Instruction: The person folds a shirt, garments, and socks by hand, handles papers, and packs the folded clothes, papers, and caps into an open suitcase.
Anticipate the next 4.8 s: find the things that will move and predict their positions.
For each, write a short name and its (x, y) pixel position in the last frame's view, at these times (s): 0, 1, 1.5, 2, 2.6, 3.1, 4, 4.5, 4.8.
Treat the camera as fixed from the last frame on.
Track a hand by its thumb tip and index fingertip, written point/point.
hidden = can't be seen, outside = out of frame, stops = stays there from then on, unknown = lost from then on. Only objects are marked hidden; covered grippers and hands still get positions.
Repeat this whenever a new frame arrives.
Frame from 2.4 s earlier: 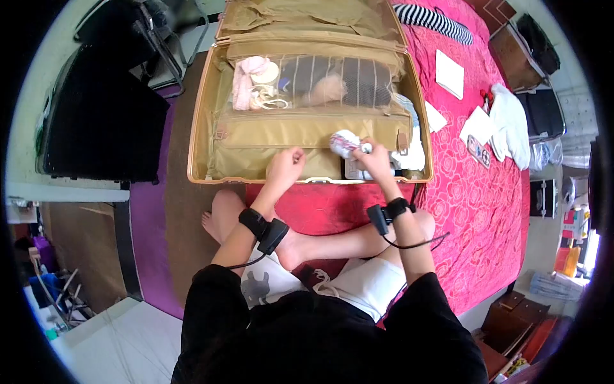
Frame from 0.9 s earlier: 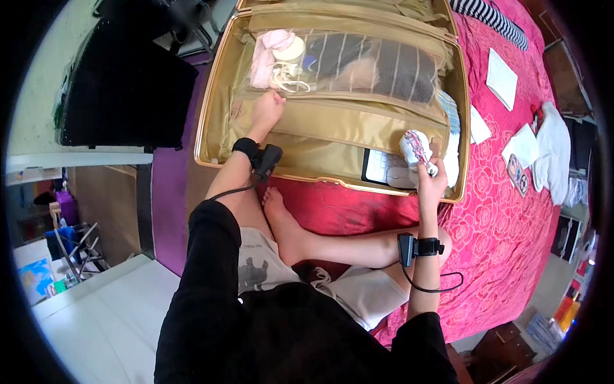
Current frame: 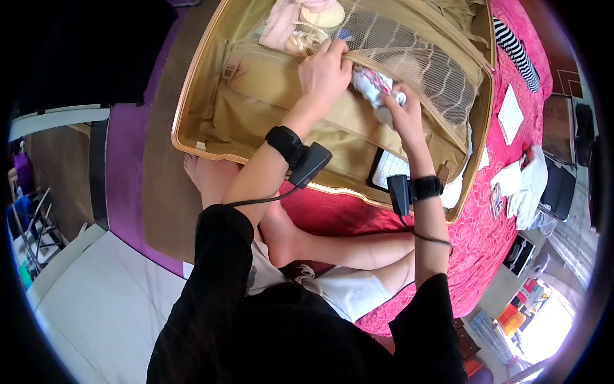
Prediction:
white patterned rolled socks: (374, 87) (351, 61) (355, 61) (362, 67) stops
tan suitcase divider with mesh pocket: (369, 65) (367, 80) (366, 82) (360, 84) (353, 77) (362, 83) (375, 83) stops
left hand: (346, 59)/(343, 53) (348, 87)/(348, 78) (357, 82)/(353, 74) (345, 94)/(350, 77) (253, 64)/(252, 57) (261, 75)/(262, 61) (269, 92)/(266, 69) (299, 196)/(288, 173) (305, 194)/(289, 170)
right hand: (384, 96)/(388, 97) (371, 108)/(386, 90) (374, 90)/(381, 81) (391, 98)/(399, 90) (319, 87)/(323, 90) (316, 78)/(324, 79) (468, 171)/(471, 171) (421, 232)/(451, 220) (418, 255)/(435, 245)

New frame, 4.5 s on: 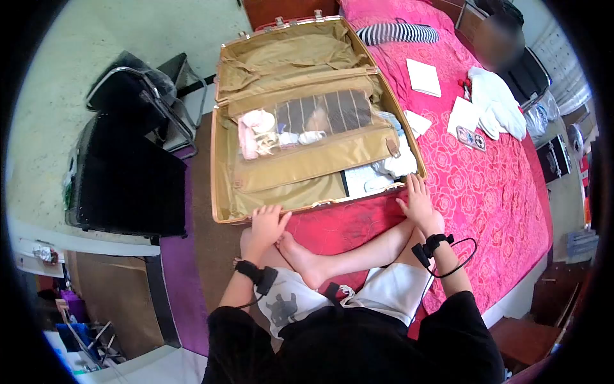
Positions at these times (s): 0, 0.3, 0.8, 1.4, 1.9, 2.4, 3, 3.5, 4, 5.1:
white tissue: (417, 123) (417, 123) (417, 123) (417, 123) (417, 123) (417, 123) (417, 123) (419, 129) (429, 219) (376, 287)
left hand: (289, 215)/(280, 208) (294, 214)/(281, 208) (291, 214)/(280, 205) (294, 225)/(282, 204) (293, 226)/(283, 204) (291, 222)/(282, 204) (292, 218)/(286, 202) (290, 218)/(283, 202) (336, 226)/(324, 213) (373, 281)/(377, 274)
right hand: (399, 200)/(410, 174) (411, 217)/(417, 199) (417, 234)/(426, 218) (420, 236)/(428, 221) (418, 235)/(426, 220) (435, 170)/(432, 170) (429, 146)/(427, 143) (425, 142)/(425, 134) (449, 225)/(444, 222) (389, 285)/(387, 271)

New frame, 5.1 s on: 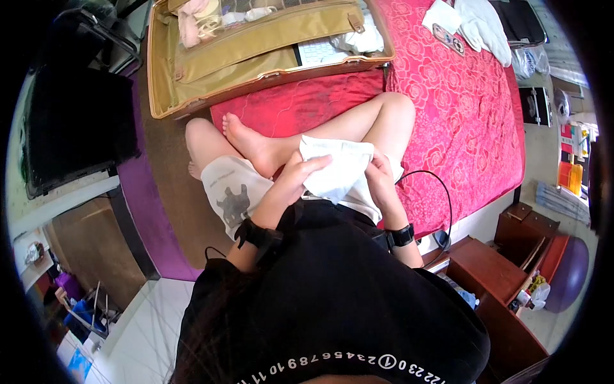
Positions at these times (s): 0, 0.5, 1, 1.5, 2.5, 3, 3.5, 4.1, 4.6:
white tissue: (336, 166) (350, 166) (325, 157) (391, 165) (350, 174) (349, 165) (342, 159) (329, 160) (333, 178)
left hand: (332, 158)/(337, 151) (337, 180)/(347, 166) (284, 131)/(289, 128) (360, 161)/(361, 157) (320, 173)/(328, 174) (321, 173)/(327, 173) (313, 150)/(322, 144) (317, 155)/(321, 151) (326, 169)/(331, 171)
right hand: (352, 166)/(349, 149) (355, 162)/(348, 154) (348, 169)/(345, 160) (394, 171)/(384, 171) (388, 152)/(372, 146) (362, 154)/(357, 154) (360, 153)/(352, 150) (354, 151)/(353, 144) (345, 152)/(343, 153)

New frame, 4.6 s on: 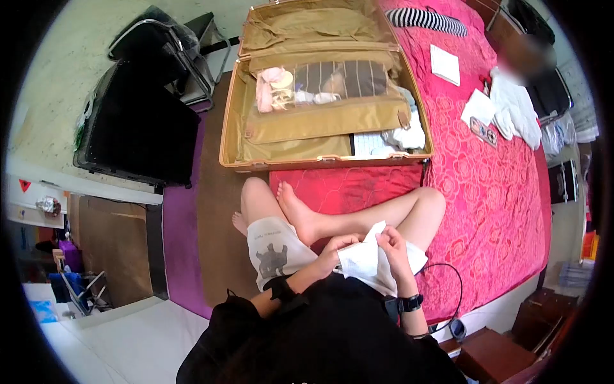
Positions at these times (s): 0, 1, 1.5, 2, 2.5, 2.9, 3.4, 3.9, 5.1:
white tissue: (363, 253) (399, 250) (399, 248) (400, 252) (397, 246) (398, 247) (394, 247) (392, 245) (480, 184)
left hand: (359, 246)/(363, 248) (321, 279)/(309, 278) (321, 280)/(318, 273) (323, 278)/(312, 277) (321, 279)/(315, 273) (318, 280)/(311, 277) (316, 277)/(310, 273) (313, 277)/(311, 273) (370, 187)/(378, 174)
right hand: (377, 235)/(375, 235) (411, 232)/(409, 233) (413, 230)/(410, 230) (413, 232)/(410, 233) (413, 230)/(411, 233) (413, 229)/(411, 230) (411, 230)/(409, 229) (411, 228)/(408, 228) (466, 121)/(471, 117)

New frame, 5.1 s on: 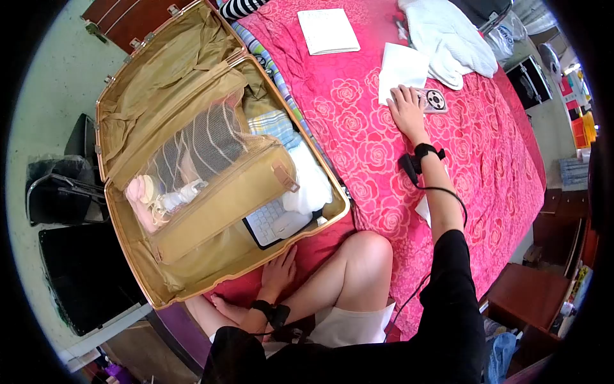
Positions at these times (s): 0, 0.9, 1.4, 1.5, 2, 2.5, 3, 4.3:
phone in patterned case: (429, 100) (443, 123) stops
folded white paper sheet: (403, 70) (396, 51) (328, 36) (326, 34) (381, 73) (385, 290) (369, 317) (332, 325)
white handwritten notebook: (328, 31) (328, 31) (328, 31) (314, 25) (358, 89) (348, 281) (335, 298) (282, 310)
left hand: (293, 263)/(295, 245) (293, 263)/(294, 248) (294, 267)/(296, 252) (294, 267)/(295, 252) (291, 267)/(291, 249) (293, 315)/(306, 302) (304, 324)/(312, 311) (252, 335)/(257, 324)
right hand: (390, 101)/(395, 91) (382, 72)/(382, 65) (312, 58)/(316, 37) (319, 56)/(317, 43) (404, 111)/(405, 102) (384, 328)/(388, 315) (365, 348)/(371, 331) (359, 349)/(360, 347)

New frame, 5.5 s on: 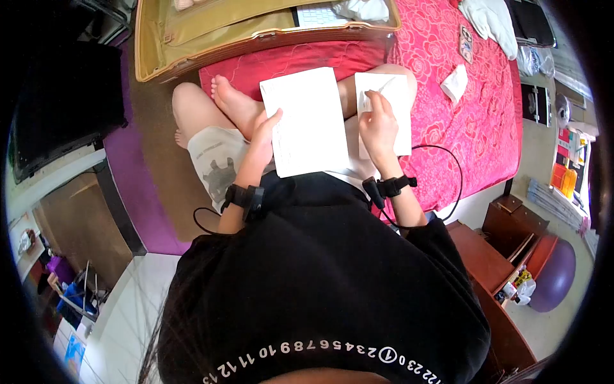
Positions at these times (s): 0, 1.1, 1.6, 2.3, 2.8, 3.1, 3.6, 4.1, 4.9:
folded white paper sheet: (386, 110) (414, 118) hidden hidden hidden hidden hidden hidden hidden
white handwritten notebook: hidden (369, 122) (368, 132) (361, 137) (359, 151) (358, 153) (355, 146) (359, 148) (366, 161)
right hand: (371, 112)/(369, 94) (421, 136)/(425, 110) (420, 124)/(426, 115) (392, 112)/(395, 117) (410, 157)/(402, 141) (407, 164)/(402, 146) (390, 136)/(394, 125) (410, 158)/(409, 162) (414, 164)/(417, 169)

